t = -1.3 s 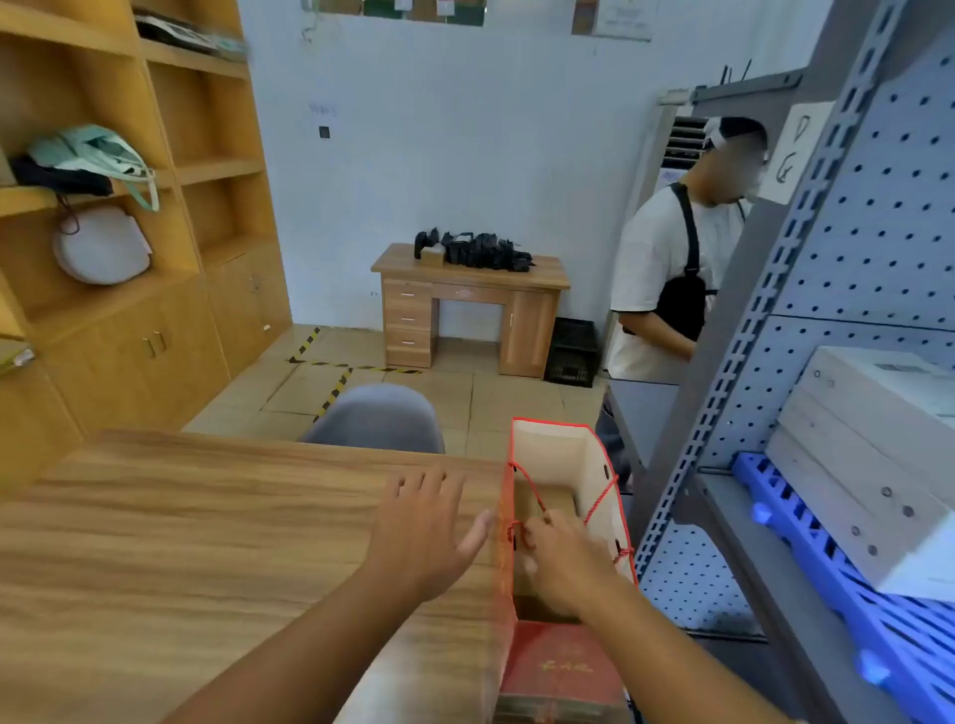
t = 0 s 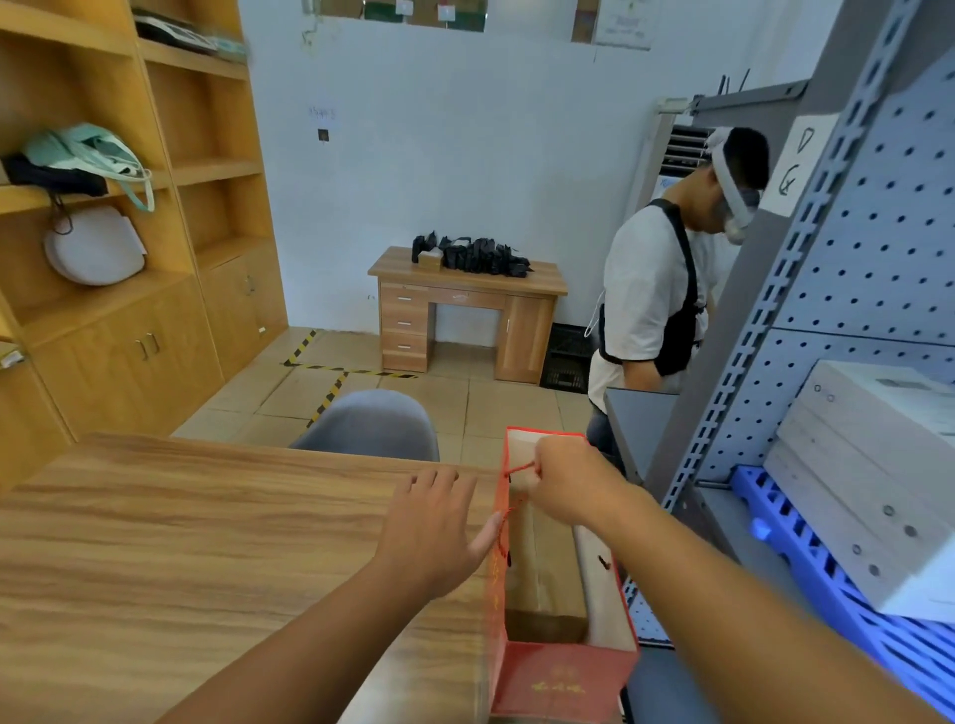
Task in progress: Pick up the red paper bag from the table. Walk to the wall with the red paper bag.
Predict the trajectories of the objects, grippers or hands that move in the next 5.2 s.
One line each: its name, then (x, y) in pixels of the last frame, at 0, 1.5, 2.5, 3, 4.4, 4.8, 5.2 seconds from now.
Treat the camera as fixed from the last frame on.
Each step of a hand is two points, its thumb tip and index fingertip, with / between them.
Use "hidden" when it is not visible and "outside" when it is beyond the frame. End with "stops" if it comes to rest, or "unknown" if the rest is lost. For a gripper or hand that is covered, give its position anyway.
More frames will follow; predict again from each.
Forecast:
red paper gift bag: (561, 594) (351, 682) hidden hidden outside outside outside
left hand: (500, 510)/(473, 485) (285, 510)/(288, 503) unknown
right hand: (533, 477)/(547, 489) (370, 483)/(378, 499) unknown

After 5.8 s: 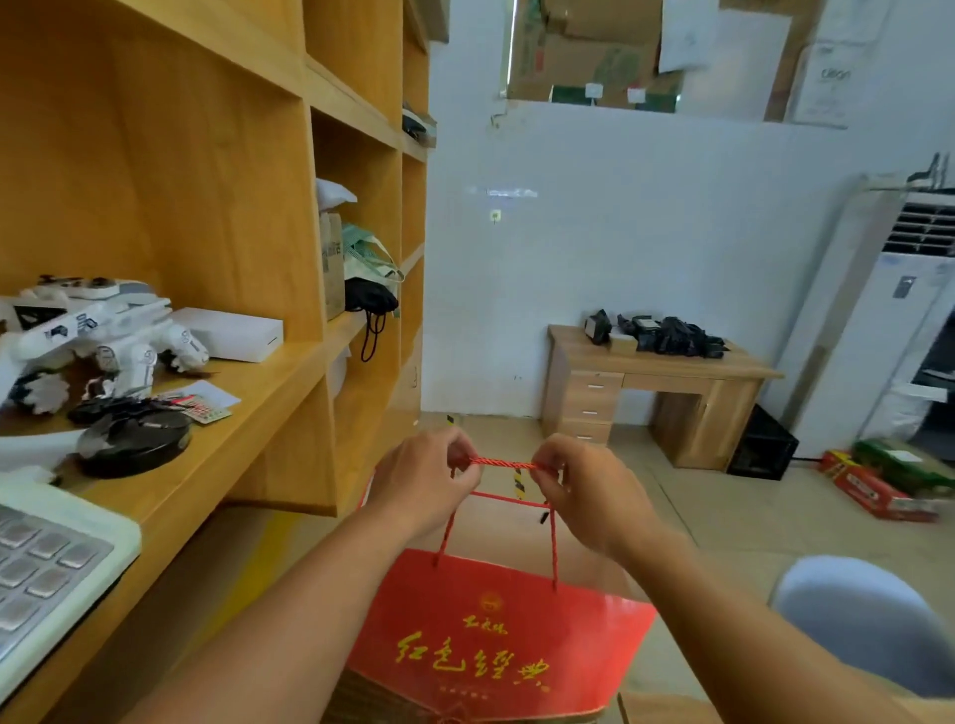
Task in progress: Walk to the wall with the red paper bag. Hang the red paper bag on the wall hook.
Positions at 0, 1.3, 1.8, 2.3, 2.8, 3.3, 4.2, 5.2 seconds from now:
red paper gift bag: (489, 634) (496, 337) (509, 301) (502, 285) (502, 264) (504, 254) (491, 245) (493, 252)
left hand: (482, 462)/(479, 460) (498, 293)/(495, 289) (505, 269)/(502, 267) (499, 258)/(497, 256) (500, 245)/(498, 244) (500, 236)/(498, 234) (491, 222)/(489, 221) (493, 228)/(491, 227)
right hand: (534, 469)/(534, 469) (517, 299)/(521, 295) (518, 270)/(523, 271) (512, 260)/(515, 260) (511, 247)/(513, 248) (511, 234)/(512, 236) (498, 222)/(500, 222) (497, 229)/(499, 230)

